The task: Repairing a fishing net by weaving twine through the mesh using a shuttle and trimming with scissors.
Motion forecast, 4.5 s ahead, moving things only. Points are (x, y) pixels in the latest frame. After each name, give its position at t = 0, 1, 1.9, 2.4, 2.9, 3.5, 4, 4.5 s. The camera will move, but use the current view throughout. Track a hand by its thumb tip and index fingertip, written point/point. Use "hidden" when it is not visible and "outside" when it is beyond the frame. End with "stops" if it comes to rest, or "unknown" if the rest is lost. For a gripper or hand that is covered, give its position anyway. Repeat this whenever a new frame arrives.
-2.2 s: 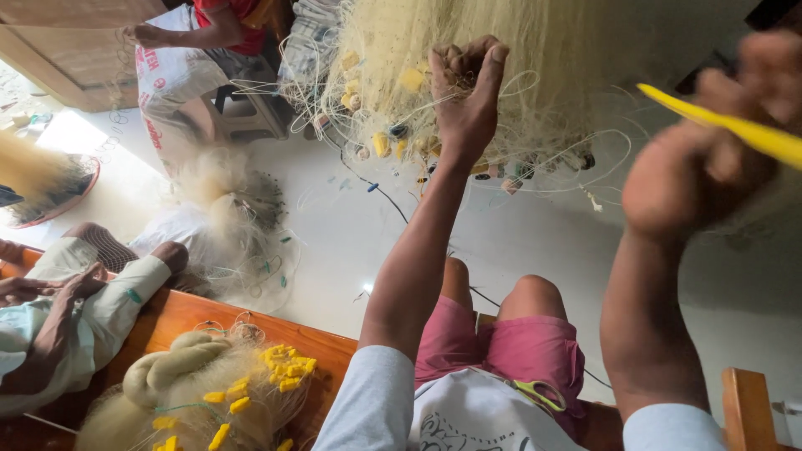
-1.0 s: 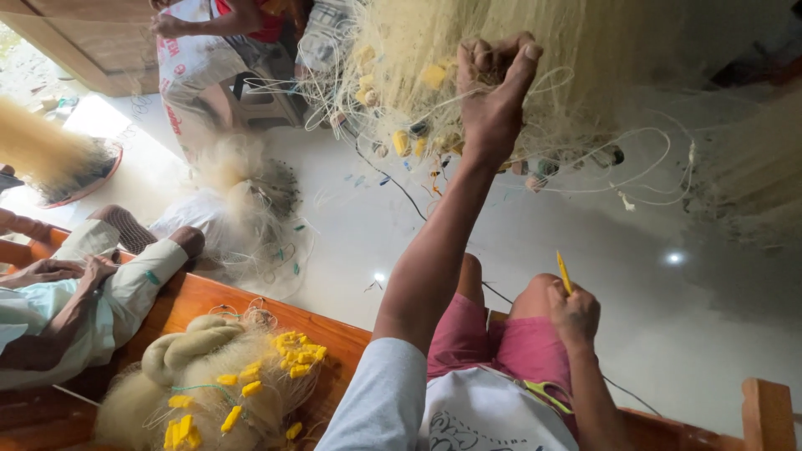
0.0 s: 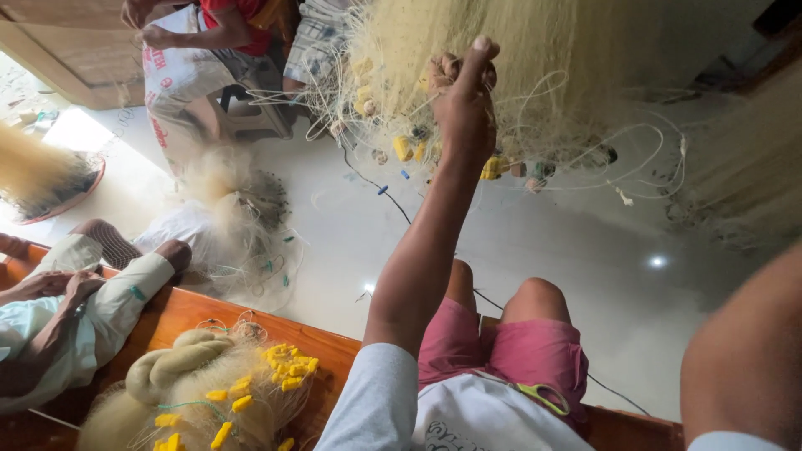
yellow netting shuttle: (699, 269) (542, 38) (620, 255) (523, 334) (779, 388) (580, 51) (508, 16) (537, 168)
pale fishing net with floats: (479, 75) (454, 71) (475, 76) (480, 81) (476, 81) (462, 78) (457, 69) (474, 81)
left hand: (476, 51)/(457, 77) (494, 42)/(479, 58) (516, 67)/(483, 84) (532, 69)/(495, 78) (533, 85)/(511, 63) (470, 41)/(452, 60) (502, 43)/(484, 66) (491, 52)/(485, 70)

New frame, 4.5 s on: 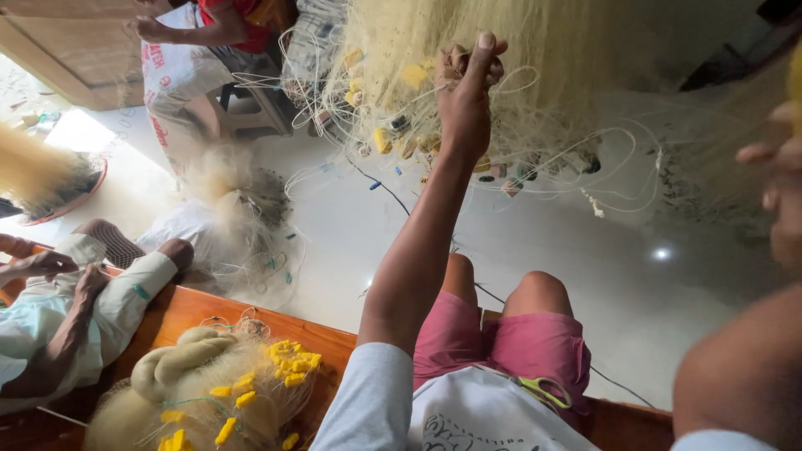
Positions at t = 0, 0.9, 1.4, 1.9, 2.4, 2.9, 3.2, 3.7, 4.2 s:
yellow netting shuttle: (532, 162) (568, 326) (722, 354) (756, 349) (784, 126) (557, 62) (547, 72) (705, 75) (633, 239)
pale fishing net with floats: (466, 75) (484, 80) (475, 83) (460, 79) (466, 78) (461, 82) (459, 81) (457, 75) (462, 71)
left hand: (482, 44)/(477, 63) (494, 61)/(476, 71) (439, 72)/(438, 67) (408, 74)/(411, 68) (472, 90)/(451, 88) (478, 103)/(457, 100) (485, 105)/(474, 96) (493, 83)/(501, 76) (476, 86)/(464, 79)

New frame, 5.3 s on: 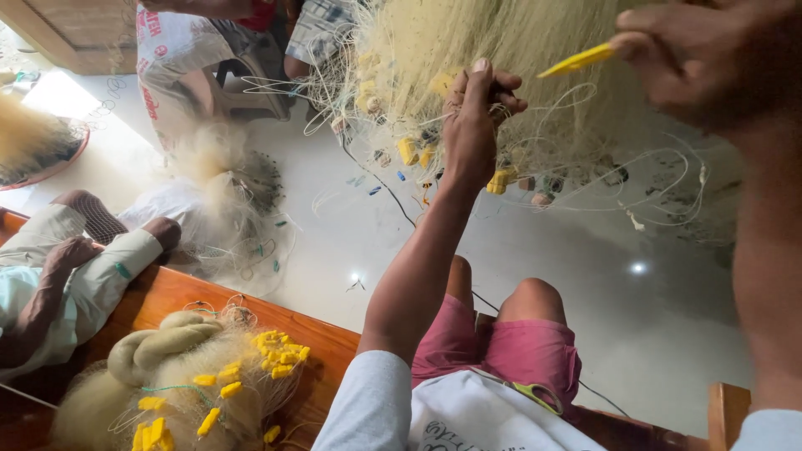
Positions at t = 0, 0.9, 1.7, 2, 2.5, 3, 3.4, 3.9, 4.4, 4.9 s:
yellow netting shuttle: (589, 56) hidden (712, 30) (601, 92) (601, 76) (600, 54) (599, 29) (574, 58) (581, 59) (537, 35)
pale fishing net with floats: (484, 83) (476, 73) (485, 72) (492, 78) (502, 80) (506, 80) (495, 76) (495, 72) stops
left hand: (481, 67)/(510, 83) (484, 57)/(508, 64) (514, 87)/(494, 88) (510, 93)/(492, 93) (519, 91)/(494, 97) (528, 88)/(501, 96) (522, 86)/(496, 90) (494, 57)/(500, 67) (491, 59)/(497, 68) (536, 66)/(543, 82)
right hand: (625, 24)/(631, 21) (756, 92)/(743, 101) (676, 21)/(679, 46) (615, 121)/(620, 113) unknown

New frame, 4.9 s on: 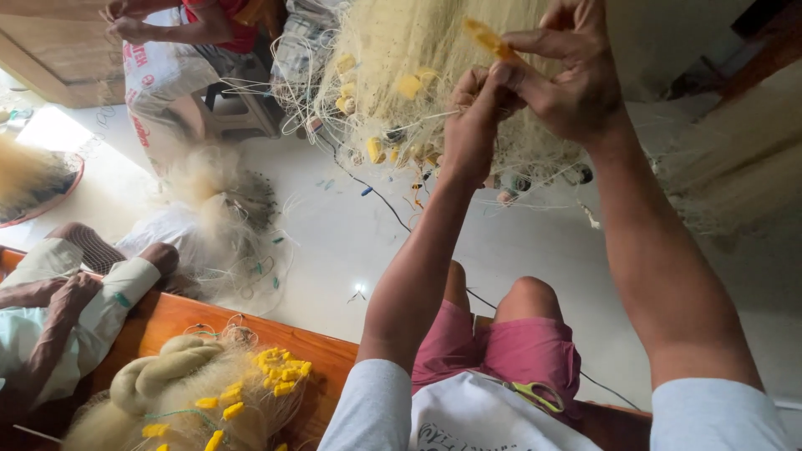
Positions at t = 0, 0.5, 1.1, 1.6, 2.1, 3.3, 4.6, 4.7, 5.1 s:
yellow netting shuttle: (494, 44) (775, 184) (613, 353) (653, 418) hidden (762, 110) (595, 405) (580, 405) (534, 407)
pale fishing net with floats: (456, 80) (468, 88) (478, 90) (484, 87) (479, 89) (463, 80) (501, 96) stops
left hand: (497, 72)/(507, 86) (481, 80)/(480, 91) (487, 79)/(483, 91) (494, 77)/(470, 90) (471, 75)/(484, 86) (506, 75)/(511, 83) (530, 83)/(501, 96) (528, 86)/(502, 98) (537, 96)/(541, 90)
right hand: (496, 65)/(503, 50) (753, 225)/(759, 200) (583, 359)/(571, 347) (600, 412)/(584, 396) (782, 67)/(760, 56) (751, 136)/(757, 89) (578, 402)/(571, 377) (598, 382)/(597, 363) (552, 394)/(550, 396)

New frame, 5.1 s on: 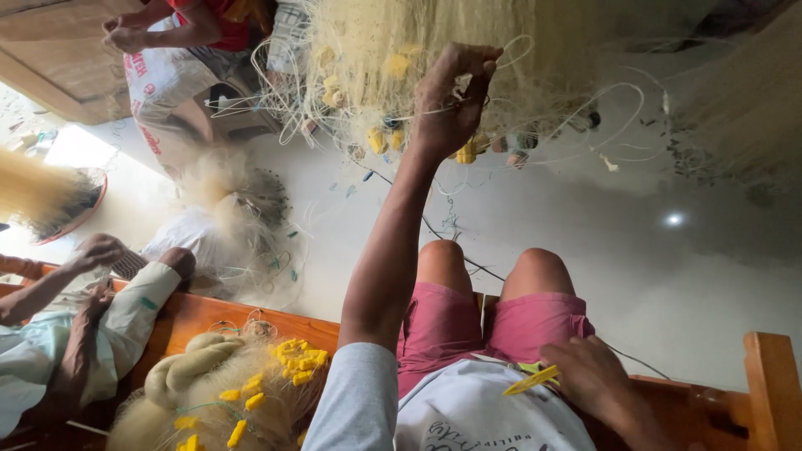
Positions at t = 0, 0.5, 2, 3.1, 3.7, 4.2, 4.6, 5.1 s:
yellow netting shuttle: (534, 380) (583, 217) (427, 102) (439, 99) (444, 93) (438, 90) (445, 90) (442, 104)
green-handled scissors: (528, 368) (528, 368) (521, 367) (559, 43) (585, 75) (560, 62) (559, 59) (570, 234)
pale fishing net with floats: (451, 70) (438, 69) (418, 71) stops
left hand: (491, 66)/(493, 59) (474, 85)/(462, 73) (409, 76)/(437, 79) (431, 72)/(457, 65) (429, 67)/(457, 75) (424, 63)/(448, 70) (434, 67)/(462, 65) (428, 74)/(451, 74)
right hand: (551, 366)/(549, 367) (584, 239)/(562, 223) (548, 381)/(539, 376) (524, 75)/(551, 34) (566, 110)/(587, 50) (585, 81)/(580, 26) (583, 75)/(578, 25) (590, 259)/(576, 223)

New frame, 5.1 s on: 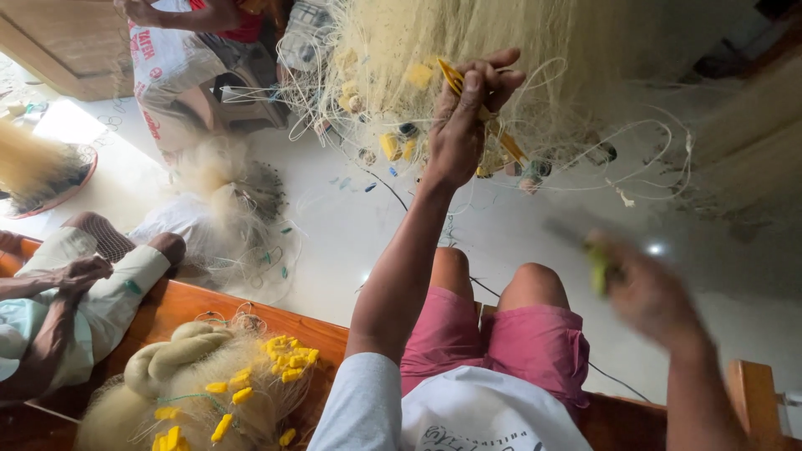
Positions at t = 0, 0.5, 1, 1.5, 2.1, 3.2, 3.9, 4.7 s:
yellow netting shuttle: (482, 110) (480, 111) (519, 87) (573, 173) (787, 277) outside outside outside
green-handled scissors: (591, 253) (531, 377) stops
pale fishing net with floats: (469, 75) (462, 73) (467, 58) (473, 54) (493, 60) (531, 81) (525, 66) (521, 68)
left hand: (473, 78)/(496, 81) (462, 72)/(490, 56) (487, 64)/(501, 19) (501, 138)/(528, 112) (495, 159)/(512, 138) (438, 222)/(453, 210) (572, 156)/(613, 148) (637, 7)/outside
right hand: (605, 279)/(594, 242) (563, 295)/(562, 292) (543, 130)/(548, 117) (589, 179)/(521, 176) outside outside (794, 261)/(800, 247) outside

